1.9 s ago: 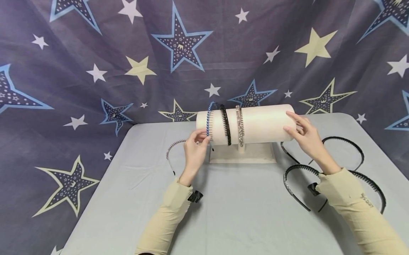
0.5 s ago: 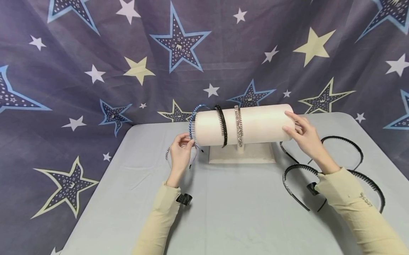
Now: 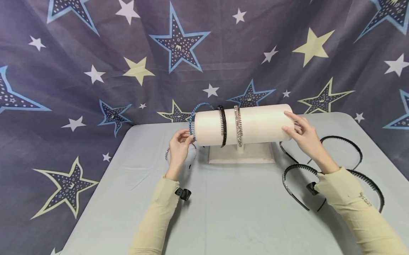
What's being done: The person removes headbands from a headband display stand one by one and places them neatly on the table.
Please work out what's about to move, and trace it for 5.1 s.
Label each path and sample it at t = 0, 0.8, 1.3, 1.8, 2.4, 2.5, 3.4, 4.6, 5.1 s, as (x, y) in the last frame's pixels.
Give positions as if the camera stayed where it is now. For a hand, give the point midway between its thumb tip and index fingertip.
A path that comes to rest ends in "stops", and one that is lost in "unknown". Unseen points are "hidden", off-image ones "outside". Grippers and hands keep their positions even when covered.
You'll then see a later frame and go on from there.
blue beaded headband: (194, 123) (191, 126) (190, 131) (186, 138) (183, 147) (181, 148) (177, 174) (175, 193) (174, 193)
left hand: (187, 133) (184, 135) (181, 139) (174, 143) (162, 150) (160, 152) (154, 174) (154, 191) (151, 181)

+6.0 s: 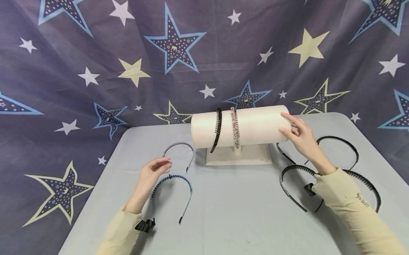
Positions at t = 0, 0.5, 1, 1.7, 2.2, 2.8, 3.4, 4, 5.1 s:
black toothed headband: (219, 129) (219, 129) (219, 129) (219, 129) (219, 127) (217, 126) (211, 126) (203, 127) (195, 128)
left hand: (165, 162) (181, 152) (195, 146) (210, 139) (213, 136) (213, 137) (208, 139) (200, 140) (192, 141)

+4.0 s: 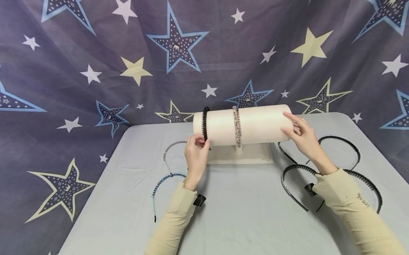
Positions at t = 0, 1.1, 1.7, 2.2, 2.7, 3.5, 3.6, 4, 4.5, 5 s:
black toothed headband: (205, 125) (197, 126) (193, 128) (191, 128) (186, 130) (179, 141) (179, 143) (178, 150) (177, 158) (176, 159)
left hand: (202, 138) (194, 139) (190, 140) (186, 139) (179, 140) (165, 148) (164, 149) (161, 155) (158, 164) (157, 165)

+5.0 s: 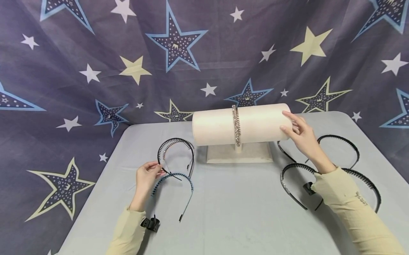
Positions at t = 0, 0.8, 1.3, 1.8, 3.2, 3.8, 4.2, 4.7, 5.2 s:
black toothed headband: (176, 157) (201, 167) (223, 176) (242, 180) (257, 184) stops
left hand: (157, 164) (182, 172) (202, 176) (220, 178) (236, 181) (237, 182) (236, 177) (235, 166) (235, 155)

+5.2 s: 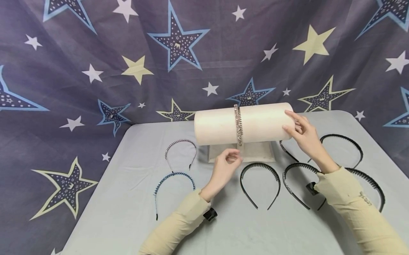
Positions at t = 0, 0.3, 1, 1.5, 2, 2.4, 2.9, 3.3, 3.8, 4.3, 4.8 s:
rhinestone toothed headband: (239, 125) (239, 125) (239, 125) (239, 124) (239, 124) (239, 123) (236, 123) (229, 124) (218, 124) (210, 125) (204, 125)
left hand: (237, 155) (237, 149) (236, 140) (236, 138) (237, 136) (235, 136) (232, 136) (226, 137) (216, 138) (208, 138) (201, 138)

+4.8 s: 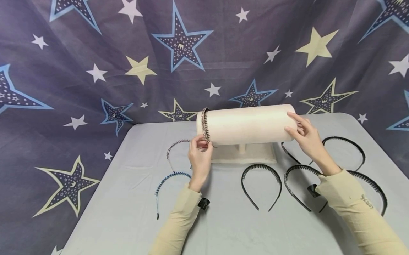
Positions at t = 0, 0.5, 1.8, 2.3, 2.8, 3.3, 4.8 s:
rhinestone toothed headband: (206, 126) (201, 127) (186, 129) (182, 137) (181, 144) (181, 151) (206, 176)
left hand: (203, 139) (199, 140) (177, 142) (170, 147) (166, 152) (163, 157) (184, 173)

